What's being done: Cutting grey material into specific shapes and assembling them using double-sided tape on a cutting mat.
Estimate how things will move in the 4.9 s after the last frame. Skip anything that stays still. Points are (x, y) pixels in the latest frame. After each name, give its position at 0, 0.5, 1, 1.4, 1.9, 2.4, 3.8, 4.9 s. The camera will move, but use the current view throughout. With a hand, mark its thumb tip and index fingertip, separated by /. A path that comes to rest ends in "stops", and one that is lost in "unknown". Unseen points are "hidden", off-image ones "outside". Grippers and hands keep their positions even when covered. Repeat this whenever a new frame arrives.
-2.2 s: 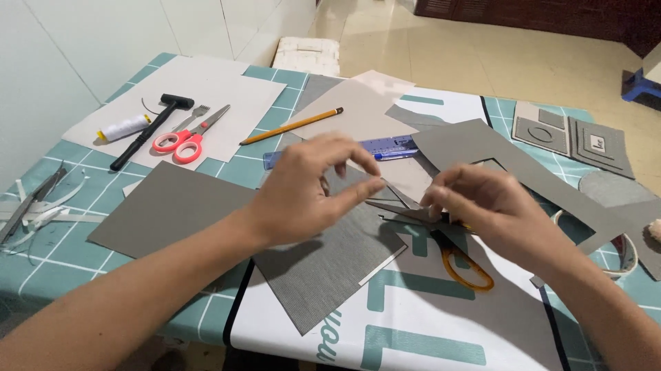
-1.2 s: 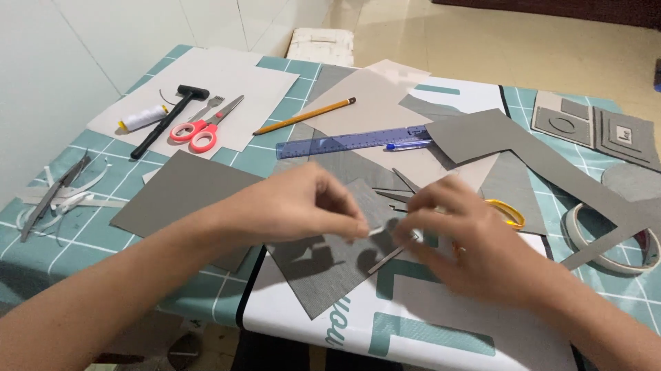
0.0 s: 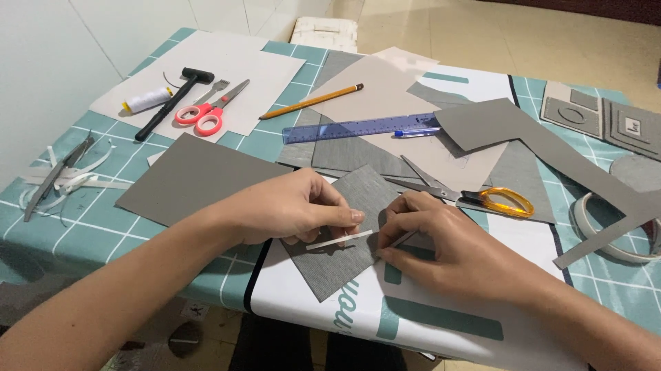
right hand: (381, 253)/(375, 259) (379, 254)/(375, 258) (381, 251)/(387, 243) (383, 248)/(386, 241) (382, 252)/(386, 243) (382, 253)/(386, 244) (385, 252)/(389, 251) (386, 254)/(390, 248)

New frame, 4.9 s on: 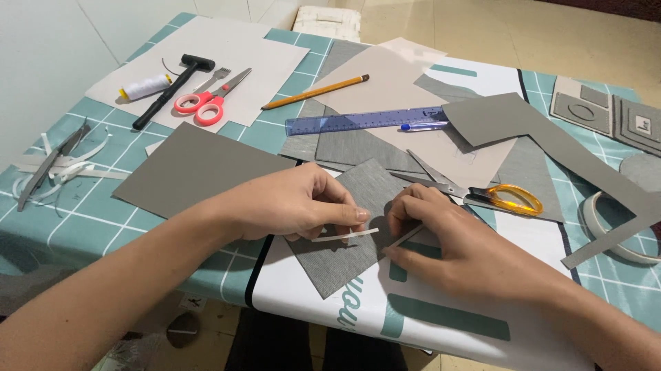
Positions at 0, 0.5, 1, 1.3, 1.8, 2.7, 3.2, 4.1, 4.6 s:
thin white tape strip: (346, 236) (346, 236) (347, 235) (346, 235) (344, 236) (350, 263) (352, 263) (359, 271) (356, 276)
left hand: (372, 216)/(355, 245) (373, 217)/(354, 245) (372, 220)/(354, 245) (371, 217)/(353, 245) (371, 218)/(357, 245) (375, 252)/(364, 264) (378, 251)/(368, 261) (383, 253)/(366, 265) (381, 256)/(365, 267)
right hand: (392, 252)/(396, 245) (392, 253)/(394, 244) (379, 264)/(391, 243) (388, 245)/(399, 249) (382, 256)/(392, 258) (388, 253)/(386, 255) (391, 251)/(388, 258) (396, 250)/(391, 241) (396, 250)/(387, 243)

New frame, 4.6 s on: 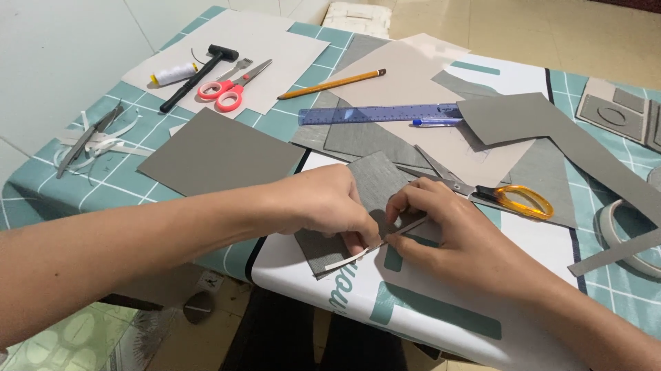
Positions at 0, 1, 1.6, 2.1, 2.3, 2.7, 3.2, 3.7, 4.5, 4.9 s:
left hand: (377, 243)/(360, 251) (376, 244)/(358, 246) (376, 236)/(366, 250) (381, 246)/(355, 250) (381, 245)/(350, 254) (348, 270)/(326, 277) stops
right hand: (394, 238)/(386, 231) (392, 238)/(382, 236) (389, 235)/(382, 233) (395, 236)/(382, 237) (396, 237)/(384, 237) (390, 240)/(382, 237) (381, 251)/(358, 253) (387, 252)/(365, 252) (372, 304)/(347, 251) (376, 303)/(348, 257)

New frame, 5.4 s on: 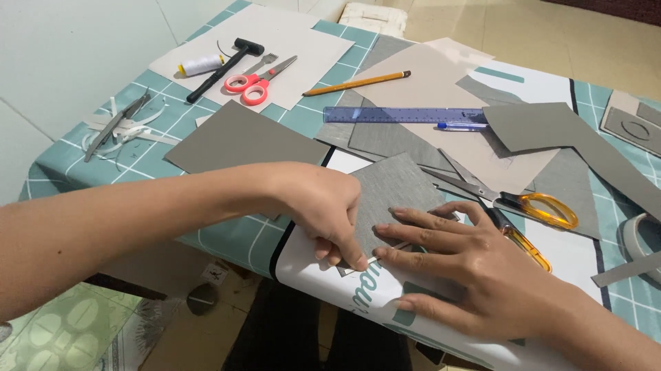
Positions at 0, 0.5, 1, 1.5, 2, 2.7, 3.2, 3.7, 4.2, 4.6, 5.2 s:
roll of double-sided tape: (644, 248) (644, 248) (644, 248) (644, 248) (644, 248) (644, 248) (644, 248) outside (514, 142) (437, 130) (474, 113)
left hand: (367, 269)/(331, 267) (320, 293)/(309, 272) (430, 223)/(401, 223) (403, 255)/(406, 230) (409, 248)/(408, 230) (370, 96)/(370, 107) (420, 99)/(402, 108) (384, 107)/(375, 117) (419, 104)/(432, 79) (432, 134)/(440, 138) (439, 146)/(447, 126)
right hand: (404, 305)/(373, 257) (411, 280)/(385, 241) (481, 183)/(472, 173) (469, 190)/(462, 179) (469, 189)/(463, 174) (531, 226)/(524, 216) outside (613, 236)/(626, 254) (559, 182)/(555, 213) (450, 171)/(434, 180) (448, 176)/(446, 173)

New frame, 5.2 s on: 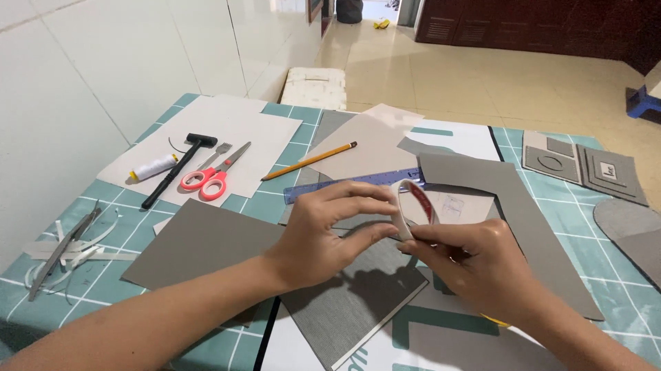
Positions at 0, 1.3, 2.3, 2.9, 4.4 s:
roll of double-sided tape: (414, 210) (423, 228) (463, 256) (463, 266) (422, 211)
left hand: (393, 229)/(396, 212) (379, 217)/(377, 210) (374, 216)/(371, 214) (371, 215)/(370, 218) (408, 236)/(415, 192)
right hand: (407, 247)/(405, 243) (417, 247)/(423, 243) (431, 282)/(454, 309) (430, 284)/(465, 319) (424, 232)/(447, 267)

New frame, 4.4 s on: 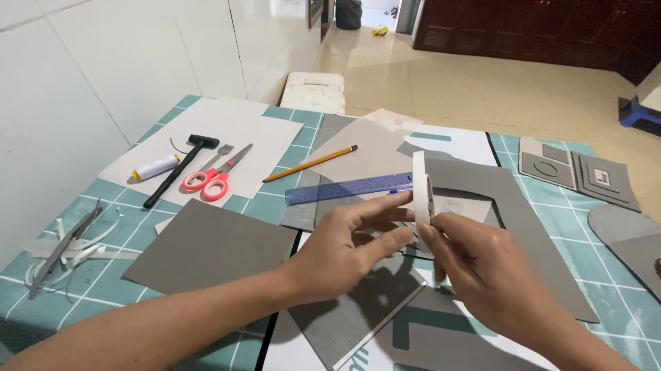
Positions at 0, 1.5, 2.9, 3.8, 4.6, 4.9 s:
roll of double-sided tape: (423, 211) (354, 186) (352, 186) (356, 198) stops
orange-handled scissors: hidden (445, 261) (469, 193) (457, 215) (447, 223) (446, 220)
left hand: (410, 236)/(415, 194) (367, 200)/(357, 178) (361, 194)/(351, 171) (364, 221)/(367, 198) (361, 217)/(362, 198) (362, 216)/(361, 199)
right hand: (424, 233)/(446, 267) (466, 287)/(456, 262) (471, 233)/(454, 187) (486, 235)/(464, 207) (473, 246)/(450, 216) (467, 243)/(450, 213)

